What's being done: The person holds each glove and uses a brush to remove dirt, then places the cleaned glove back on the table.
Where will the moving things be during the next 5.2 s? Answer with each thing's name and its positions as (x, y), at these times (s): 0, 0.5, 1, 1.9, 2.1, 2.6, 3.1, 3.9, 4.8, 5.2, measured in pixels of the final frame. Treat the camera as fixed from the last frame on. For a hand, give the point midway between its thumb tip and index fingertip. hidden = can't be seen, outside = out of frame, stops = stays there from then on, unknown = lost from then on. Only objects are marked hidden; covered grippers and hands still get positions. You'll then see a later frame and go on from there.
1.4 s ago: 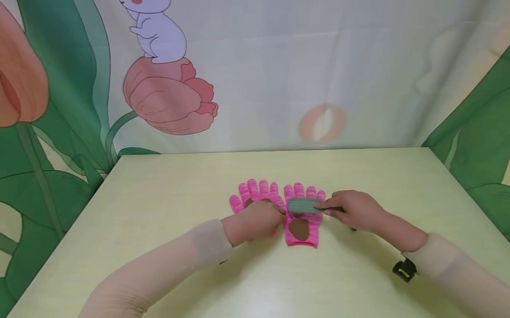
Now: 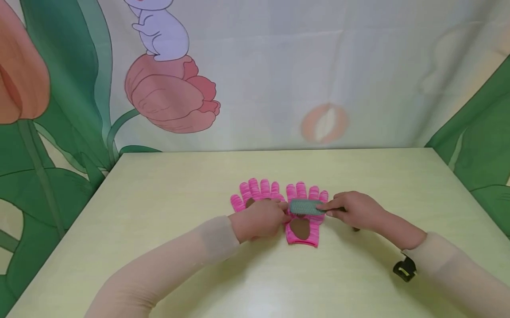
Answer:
grey-green brush: (312, 208) (326, 211) (319, 204) (331, 199) (321, 202) (332, 206) (351, 209) (333, 206) (367, 200) (333, 203)
small brown dirt clump: hidden (306, 213) (303, 213) (318, 209) (318, 211) (321, 213) (329, 211) hidden (334, 205) (341, 206)
right hand: (311, 207) (322, 209) (317, 205) (325, 202) (317, 201) (327, 205) (345, 209) (329, 205) (357, 201) (330, 202)

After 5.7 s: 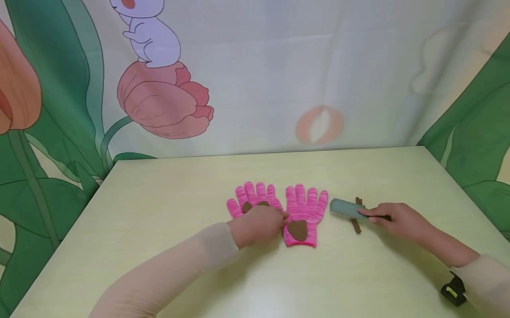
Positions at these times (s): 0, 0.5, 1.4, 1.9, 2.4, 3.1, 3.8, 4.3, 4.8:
grey-green brush: (353, 210) (385, 206) (308, 223) (302, 220) (309, 224) (306, 218) (305, 222) (310, 221) (312, 224)
long brown dirt roll: (356, 226) (373, 225) hidden hidden hidden hidden hidden hidden hidden
left hand: (276, 219) (274, 217) (272, 235) (271, 231) (274, 230) (272, 232) stops
right hand: (347, 210) (374, 206) (306, 219) (299, 218) (306, 220) (304, 216) (303, 219) (308, 222) (311, 225)

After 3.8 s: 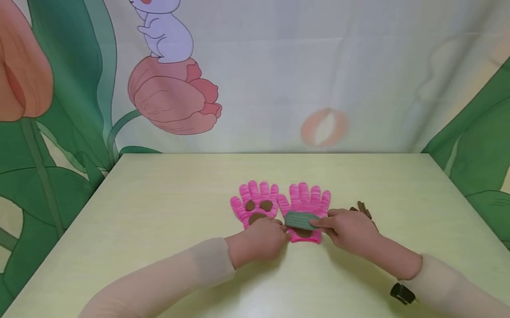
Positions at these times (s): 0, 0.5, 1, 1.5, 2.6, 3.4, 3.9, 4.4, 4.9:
grey-green brush: (308, 222) (313, 221) (315, 224) (312, 222) (323, 223) (328, 219) (328, 224) (316, 229) (317, 218)
right hand: (307, 219) (311, 222) (314, 225) (311, 223) (320, 221) (323, 215) (323, 221) (314, 226) (316, 219)

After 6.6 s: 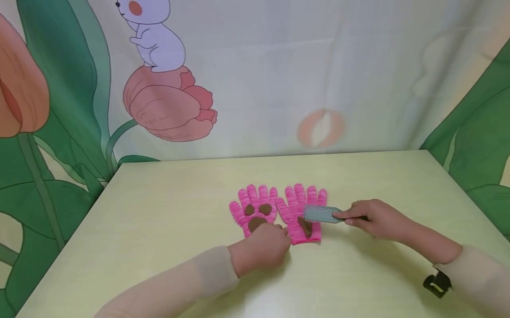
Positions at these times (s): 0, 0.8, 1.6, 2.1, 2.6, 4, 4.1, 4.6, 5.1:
grey-green brush: (329, 215) (351, 222) (338, 215) (359, 217) (399, 213) (328, 219) (313, 218) (260, 206) (266, 205)
large brown dirt clump: (305, 227) (323, 226) (336, 222) (349, 222) (357, 225) (357, 225) (357, 225) (357, 225) hidden
left hand: (271, 241) (272, 242) (275, 238) (275, 238) (276, 236) (234, 223) (228, 224) (234, 222) (234, 223)
right hand: (323, 215) (344, 218) (332, 216) (352, 219) (387, 216) (323, 219) (311, 217) (262, 207) (265, 203)

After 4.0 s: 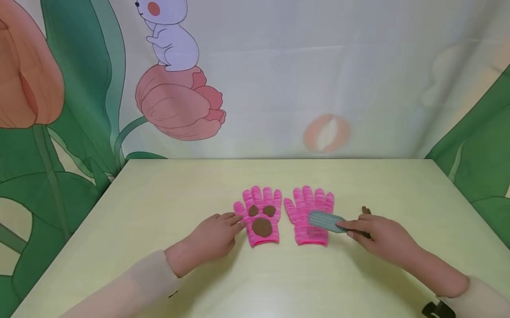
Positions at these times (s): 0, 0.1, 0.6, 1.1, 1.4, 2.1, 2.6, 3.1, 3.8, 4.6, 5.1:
grey-green brush: (332, 223) (318, 220) (265, 207) (270, 206) (276, 206) (266, 201) (284, 197) (276, 200) (287, 208) (283, 202) (286, 199)
small brown dirt clump: (253, 211) (253, 211) hidden hidden hidden (261, 209) (269, 206) (268, 209) (268, 203) (269, 210) (269, 202)
left hand: (238, 223) (232, 223) (239, 221) (239, 223) (237, 222) (238, 221) (238, 222) (247, 213) (246, 213) (241, 228) (240, 230)
right hand: (328, 222) (316, 220) (267, 207) (270, 204) (276, 204) (267, 200) (281, 196) (276, 199) (287, 207) (285, 202) (288, 194)

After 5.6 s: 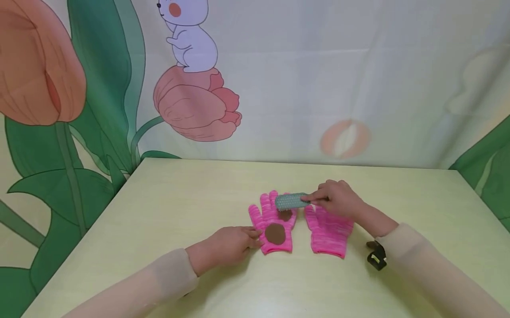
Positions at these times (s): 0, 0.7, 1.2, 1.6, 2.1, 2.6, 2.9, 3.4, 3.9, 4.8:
grey-green brush: (296, 201) (307, 200) (298, 211) (307, 198) (295, 212) (307, 200) (297, 206) (306, 197) (290, 207) (300, 180)
small brown dirt clump: (285, 215) (290, 213) (288, 221) (290, 211) (287, 221) (289, 212) (289, 219) (287, 206) (288, 218) (288, 202)
right hand: (297, 198) (305, 196) (297, 203) (306, 194) (295, 203) (305, 194) (299, 200) (306, 194) (294, 200) (300, 180)

